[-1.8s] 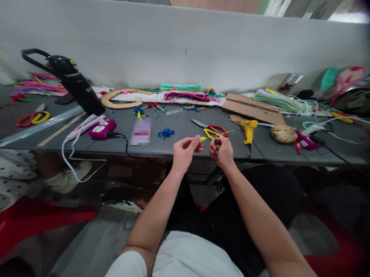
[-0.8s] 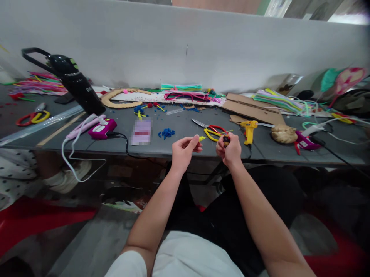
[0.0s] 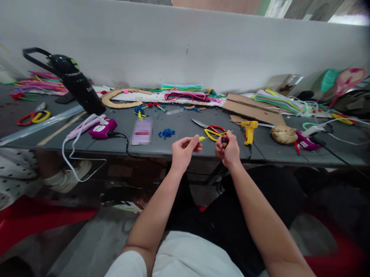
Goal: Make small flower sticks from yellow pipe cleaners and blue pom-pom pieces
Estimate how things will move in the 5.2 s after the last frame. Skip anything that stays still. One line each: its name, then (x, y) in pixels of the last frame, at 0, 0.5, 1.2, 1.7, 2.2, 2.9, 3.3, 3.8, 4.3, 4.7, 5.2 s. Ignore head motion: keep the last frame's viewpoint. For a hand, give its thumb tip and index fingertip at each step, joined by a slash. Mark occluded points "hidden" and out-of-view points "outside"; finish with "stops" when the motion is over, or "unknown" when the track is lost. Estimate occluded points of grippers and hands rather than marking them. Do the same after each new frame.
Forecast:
thin stick with yellow pipe cleaner tip: (204, 138) (204, 139) (204, 138) (199, 136) (189, 136) (189, 138) (181, 135) (152, 130) (170, 135) (180, 139) (198, 112)
small lighter: (224, 140) (225, 141) (228, 140) (230, 140) (233, 137) (226, 139) (228, 137) (220, 124) (228, 121) stops
left hand: (199, 137)/(201, 142) (199, 137)/(201, 142) (198, 137)/(200, 142) (194, 135)/(195, 141) (184, 132)/(186, 139) (184, 132)/(185, 141) (175, 130)/(177, 138) (145, 129)/(150, 134) (163, 132)/(166, 139) (176, 135)/(176, 143) (181, 119)/(189, 127)
right hand: (228, 129)/(222, 145) (227, 131)/(223, 145) (229, 131)/(224, 144) (243, 127)/(226, 142) (220, 137)/(217, 133) (215, 139)/(214, 141) (218, 136)/(217, 142) (214, 128)/(214, 127) (213, 131)/(209, 133) (206, 141)/(204, 141) (215, 130)/(213, 133)

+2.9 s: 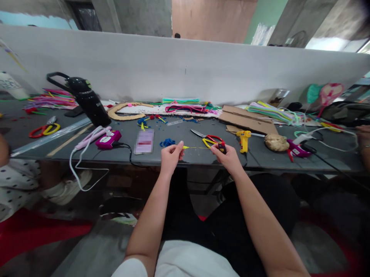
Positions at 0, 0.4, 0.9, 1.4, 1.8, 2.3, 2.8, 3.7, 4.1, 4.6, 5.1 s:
thin stick with yellow pipe cleaner tip: (188, 147) (181, 145) (154, 140) (171, 145) (180, 148) (196, 124) (204, 123) (199, 124) (205, 129) (213, 142) (214, 144)
small lighter: (222, 148) (224, 146) (216, 134) (223, 131) stops
left hand: (183, 142)/(185, 150) (175, 140)/(177, 148) (149, 140)/(153, 144) (165, 142)/(167, 148) (177, 144)/(177, 152) (181, 131)/(188, 137) (208, 144)/(209, 141) (200, 144)/(199, 146) (198, 148)/(198, 151) (198, 154)/(198, 156) (199, 157)/(198, 161)
right hand: (211, 148)/(212, 149) (215, 145)/(214, 150) (211, 137)/(211, 137) (209, 141)/(206, 142) (204, 150)/(202, 150) (211, 140)/(210, 142) (211, 144)/(209, 146) (207, 145)/(206, 147) (210, 144)/(208, 145) (220, 138)/(216, 136) (221, 138)/(217, 141)

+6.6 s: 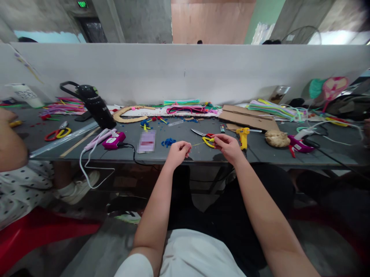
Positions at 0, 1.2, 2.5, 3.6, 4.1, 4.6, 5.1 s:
thin stick with yellow pipe cleaner tip: (210, 140) (210, 142) (193, 133) (203, 128) (201, 128) (200, 127) (190, 132)
yellow hot glue gun: (243, 135) (243, 135) (243, 135) (243, 135) (243, 135) (243, 135) (230, 134)
left hand: (192, 143)/(191, 150) (202, 158)/(199, 163) (192, 133)/(194, 135) (200, 140)/(198, 144) (197, 137)/(196, 141) (197, 138)/(195, 141) (189, 143)/(187, 148)
right hand: (215, 138)/(212, 137) (213, 137)/(213, 137) (194, 129)/(194, 130) (204, 122)/(204, 123) (218, 140)/(220, 145) unknown

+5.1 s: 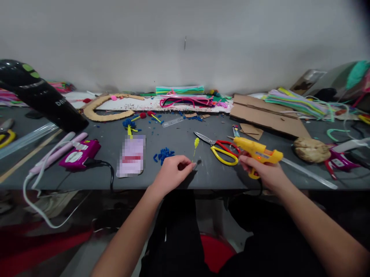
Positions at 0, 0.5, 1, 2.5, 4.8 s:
yellow hot glue gun: (257, 152) (233, 157) (233, 156) (232, 157) hidden
right hand: (241, 157)/(242, 159) (219, 161)/(219, 161) (220, 162)/(221, 164) (224, 163)/(226, 167) unknown

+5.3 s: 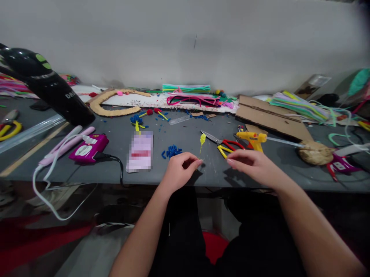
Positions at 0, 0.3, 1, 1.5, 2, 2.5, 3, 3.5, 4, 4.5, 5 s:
thin stick with yellow pipe cleaner tip: (202, 142) (202, 142) (199, 141) (200, 143) (194, 149) (190, 148) (177, 146) (158, 153) (169, 155) (190, 146) (188, 147)
small blue pom-pom piece: hidden hidden hidden hidden hidden hidden hidden hidden (181, 152) (194, 154) (192, 155)
left hand: (201, 161)/(199, 165) (201, 162)/(200, 165) (200, 162)/(198, 165) (201, 163)/(198, 166) (194, 156)/(196, 157) (188, 154)/(191, 155) (180, 152)/(180, 153) (161, 159)/(164, 163) (169, 161)/(172, 164) (192, 154)/(193, 156) (191, 154)/(191, 157)
right hand: (230, 164)/(227, 164) (200, 159)/(197, 159) (197, 157)/(198, 158) (198, 154)/(198, 156) (192, 160)/(194, 162) (187, 157)/(196, 166) (181, 156)/(191, 167) (187, 154)/(187, 155) (183, 152)/(184, 153) (195, 158)/(198, 152) (197, 159)/(196, 151)

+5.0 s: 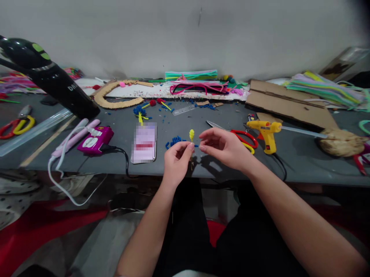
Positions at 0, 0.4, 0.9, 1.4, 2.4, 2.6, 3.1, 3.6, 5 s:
thin stick with yellow pipe cleaner tip: (192, 138) (191, 138) (192, 140) (195, 139) (194, 142) (194, 143) (197, 141) (199, 144) (206, 149)
small blue pom-pom piece: (197, 145) (194, 146) (194, 146) (202, 143) (197, 145) (195, 146) (206, 142) (206, 145) (211, 145)
left hand: (195, 145)/(195, 147) (194, 146)/(193, 147) (195, 147)/(194, 151) (198, 147)/(198, 150) (197, 149)/(196, 155) (197, 150)/(194, 155) (199, 149)/(198, 152) (201, 151)/(200, 155) (204, 156)/(204, 158)
right hand: (202, 150)/(201, 141) (196, 147)/(196, 149) (196, 148)/(197, 150) (204, 144)/(204, 145) (197, 149)/(198, 153) (196, 149)/(197, 153) (209, 144)/(209, 143) (211, 147)/(209, 147) (214, 144)/(215, 146)

